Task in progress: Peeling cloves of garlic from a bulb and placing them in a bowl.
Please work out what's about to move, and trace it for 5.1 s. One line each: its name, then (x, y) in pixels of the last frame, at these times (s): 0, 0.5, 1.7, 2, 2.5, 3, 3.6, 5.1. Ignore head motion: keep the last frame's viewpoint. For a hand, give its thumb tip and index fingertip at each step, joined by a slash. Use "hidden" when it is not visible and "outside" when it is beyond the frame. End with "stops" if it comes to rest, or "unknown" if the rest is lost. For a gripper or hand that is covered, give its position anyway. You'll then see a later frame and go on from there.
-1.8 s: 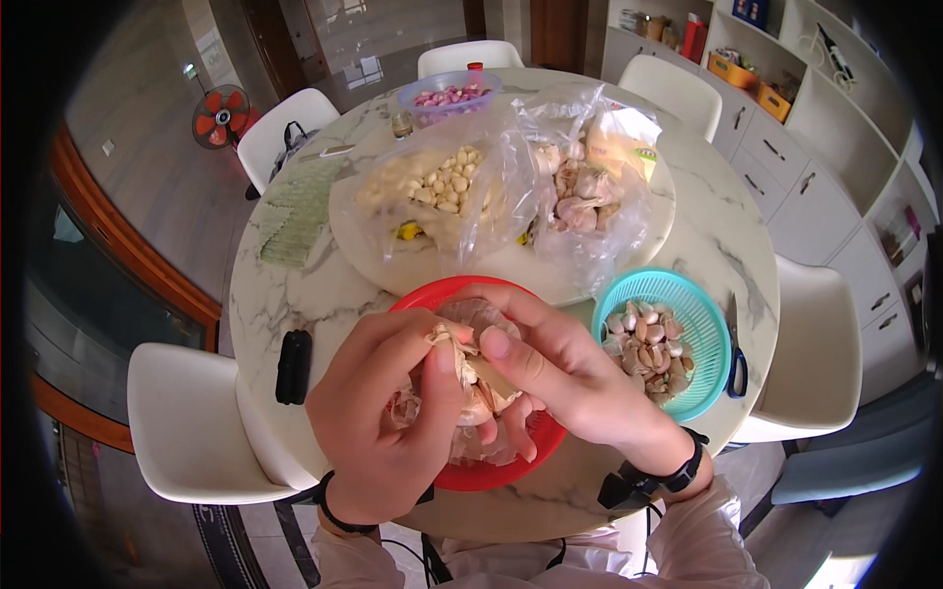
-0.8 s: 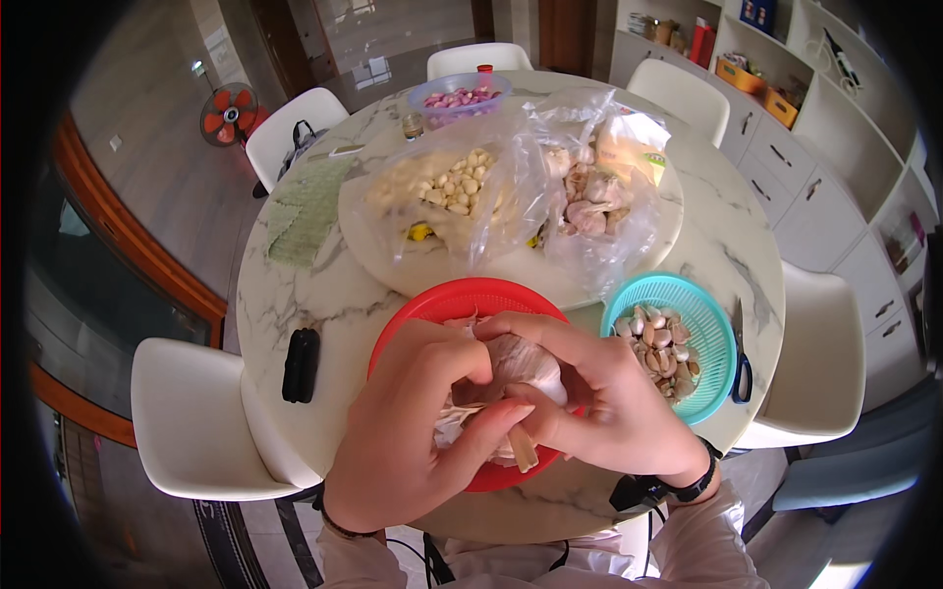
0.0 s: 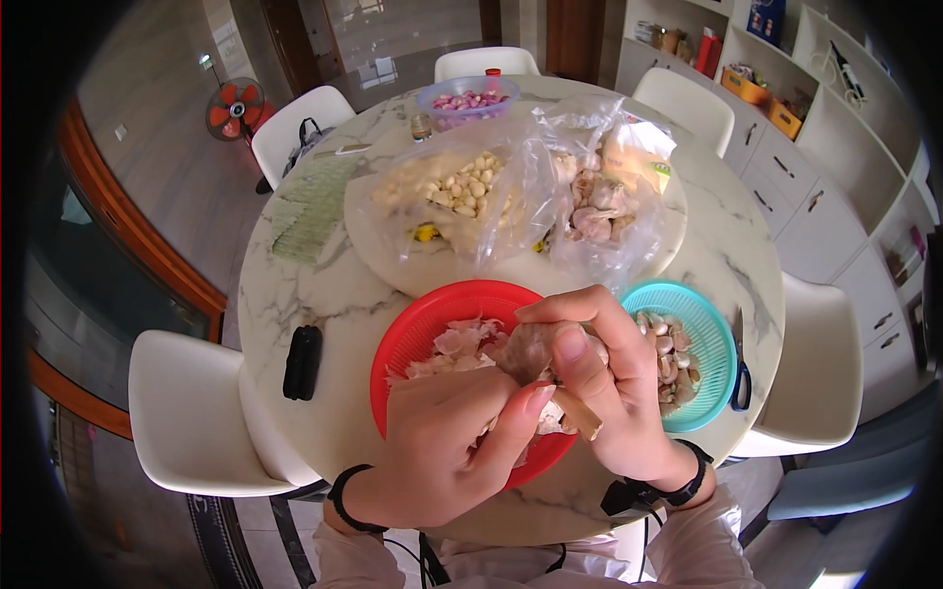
garlic bulb with stem: (545, 371) (569, 367) (578, 358) (605, 360) (579, 365) (559, 375) (538, 389) (560, 389)
left hand: (538, 388)/(504, 429) (498, 374)/(504, 431) (533, 401)/(556, 392) (531, 406)/(536, 421) (564, 432)/(590, 394) (541, 431)/(560, 401) (529, 436)/(552, 412) (558, 447)/(515, 369)
right hand: (564, 336)/(538, 320) (598, 299)/(540, 302) (606, 291)/(556, 297) (627, 285)/(558, 297) (598, 306)/(547, 318) (567, 320)/(525, 324) (544, 330)/(495, 339) (565, 317)/(514, 329)

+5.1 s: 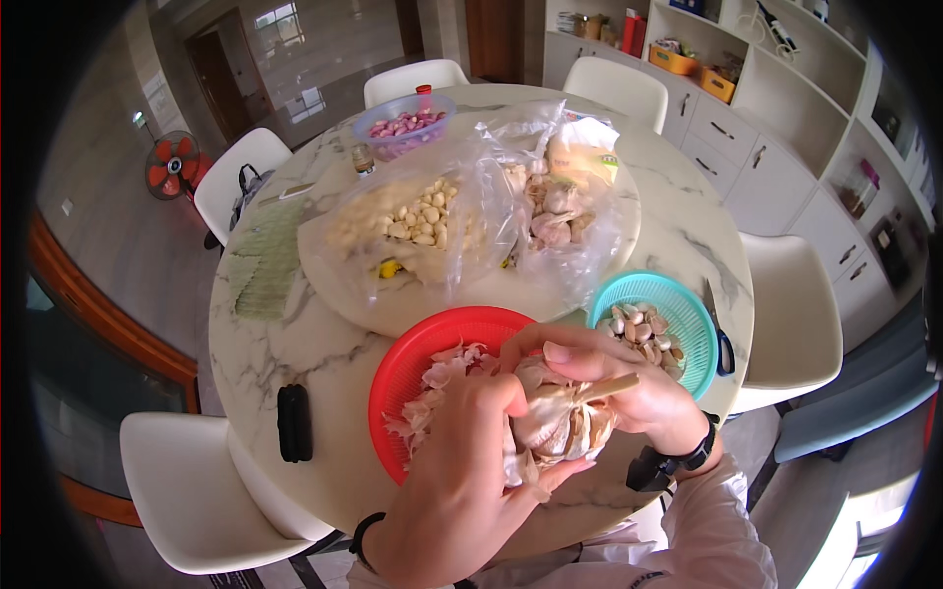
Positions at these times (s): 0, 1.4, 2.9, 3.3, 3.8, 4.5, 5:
garlic bulb with stem: (561, 412) (586, 428) (569, 368) (585, 408) (591, 452) (572, 406) (588, 436)
left hand: (569, 463)/(516, 405) (524, 498)/(520, 487) (530, 400)/(506, 351) (554, 446)/(548, 437) (595, 528)/(561, 507) (537, 459)/(495, 455) (579, 464)/(528, 469)
right hand: (554, 347)/(502, 362) (560, 359)/(495, 394) (573, 278)/(521, 326) (553, 321)/(530, 388) (550, 380)/(519, 437) (601, 318)/(525, 388) (617, 487)/(516, 403)

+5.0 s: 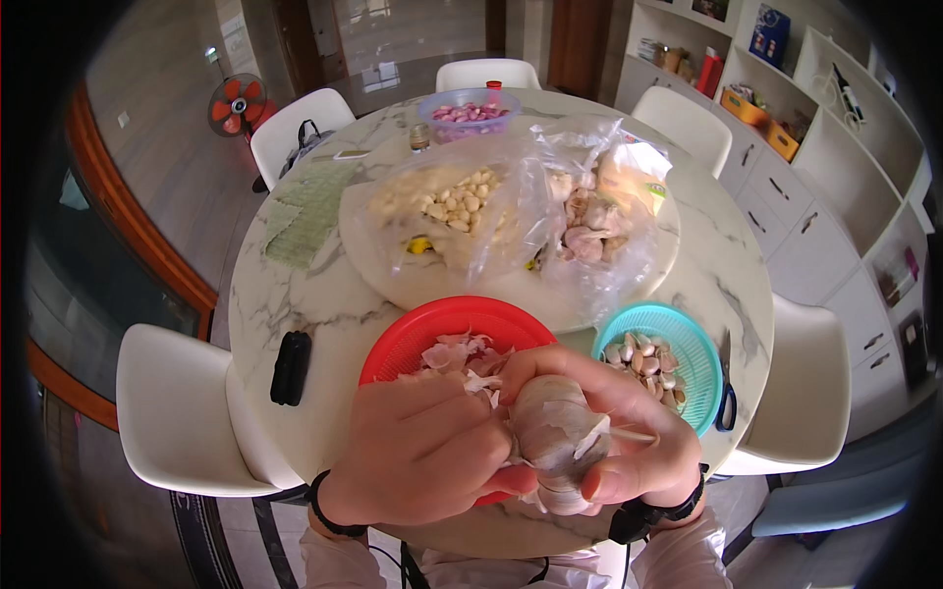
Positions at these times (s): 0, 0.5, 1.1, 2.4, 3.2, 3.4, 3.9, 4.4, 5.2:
garlic bulb with stem: (560, 439) (548, 410) (563, 352) (548, 398) (570, 391) (570, 375) (539, 376) (551, 396) (561, 396)
left hand: (544, 468)/(492, 457) (495, 388)/(504, 415) (483, 391)/(461, 327) (503, 419)/(526, 400) (415, 345)/(425, 336) (441, 356)/(434, 345) (511, 409)/(514, 321) (497, 416)/(512, 347) (508, 403)/(512, 352)
right hand: (573, 498)/(496, 385) (538, 447)/(526, 375) (538, 415)/(582, 291) (529, 441)/(537, 348) (547, 472)/(554, 338) (544, 444)/(558, 316) (546, 415)/(537, 329) (546, 437)/(535, 351) (555, 433)/(543, 352)

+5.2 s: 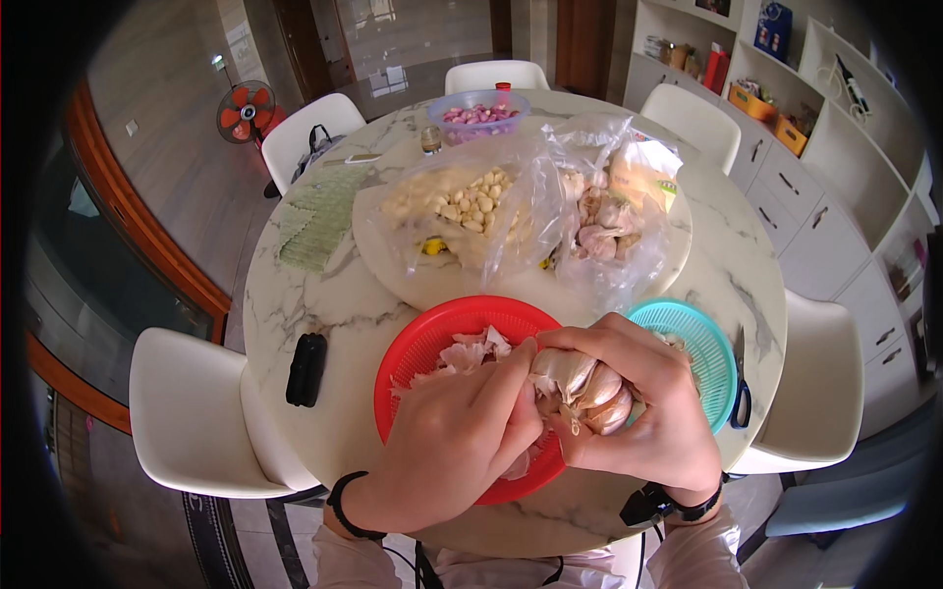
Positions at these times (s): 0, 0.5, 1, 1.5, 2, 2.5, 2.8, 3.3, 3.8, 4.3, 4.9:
garlic bulb with stem: (579, 390) (596, 390) (593, 415) (568, 413) (587, 404) (582, 380) (584, 355) (572, 405) (558, 412) (581, 361) (574, 384)
left hand: (527, 398)/(531, 347) (532, 422)/(529, 396) (534, 426)/(546, 402) (531, 381)/(535, 394) (534, 399)/(547, 417) (562, 442)/(550, 468) (473, 406)/(469, 380) (566, 423)/(539, 395) (523, 446)/(533, 422) (555, 456)/(559, 413) (536, 427)/(539, 406)
right hand: (573, 428)/(560, 347) (612, 430)/(594, 336) (621, 432)/(579, 352) (574, 368)/(540, 364) (601, 315)/(553, 360) (566, 317)/(533, 356) (592, 293)/(551, 323) (556, 356)/(530, 368) (536, 384)/(526, 378) (583, 297)/(543, 326) (578, 320)/(540, 376)

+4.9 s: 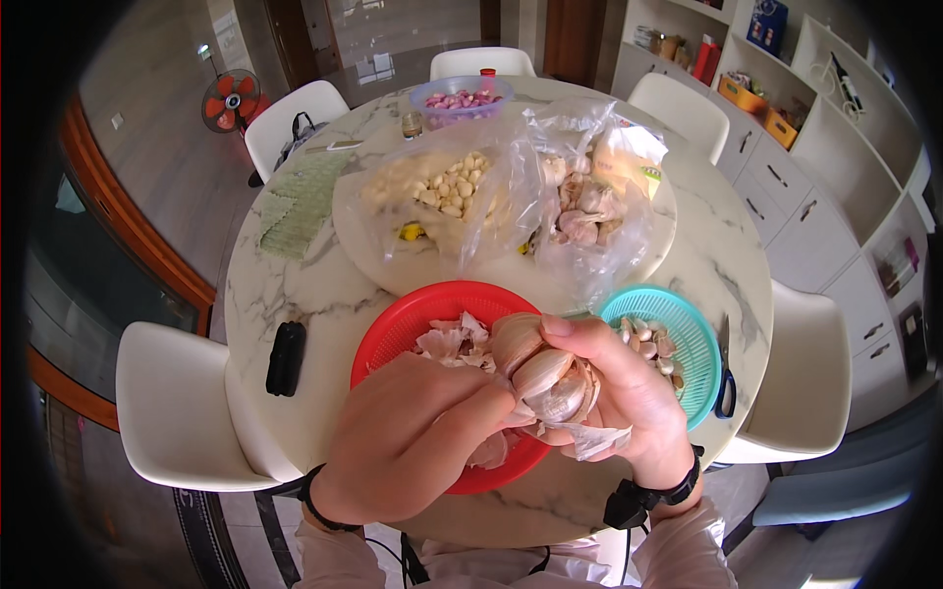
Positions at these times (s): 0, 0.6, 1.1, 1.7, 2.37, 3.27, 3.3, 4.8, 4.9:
garlic bulb with stem: (545, 371) (618, 302) (545, 341) (525, 335) (535, 344) (551, 391) (551, 391) (550, 398) (574, 389)
left hand: (506, 415)/(507, 394) (460, 389)/(468, 361) (506, 403)/(492, 376) (457, 356)/(467, 298) (510, 420)/(530, 396) (512, 423)/(520, 417) (511, 422)/(518, 417) (532, 486)/(537, 469) (522, 512)/(544, 497)
right hand: (549, 304)/(510, 362) (638, 265)/(631, 244) (567, 285)/(524, 294) (574, 304)/(510, 285) (580, 313)/(543, 291) (545, 326)/(499, 337) (544, 327)/(498, 337) (542, 322)/(500, 360) (558, 324)/(510, 364)

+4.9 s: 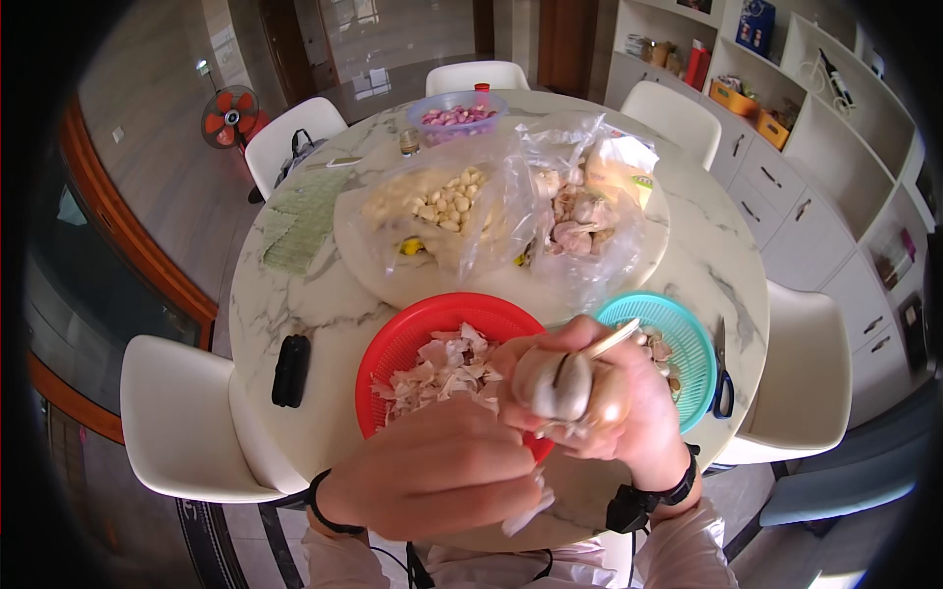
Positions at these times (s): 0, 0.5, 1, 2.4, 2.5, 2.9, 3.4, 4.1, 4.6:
garlic bulb with stem: (569, 387) (531, 353) (532, 354) (538, 337) (527, 344) (566, 331) (506, 365) (474, 362) (491, 393)
left hand: (522, 502)/(541, 485) (444, 371)/(451, 344) (506, 415)/(533, 376) (506, 408)/(494, 378) (509, 408)/(495, 384) (461, 397)/(460, 377) (517, 410)/(483, 299) (488, 394)/(447, 302) (509, 433)/(458, 342)
right hand: (552, 328)/(508, 366) (579, 318)/(508, 309) (552, 346)/(542, 304) (569, 308)/(540, 288) (555, 316)/(528, 295) (588, 298)/(567, 280) (526, 382)/(506, 297) (492, 426)/(472, 364) (516, 432)/(486, 389)

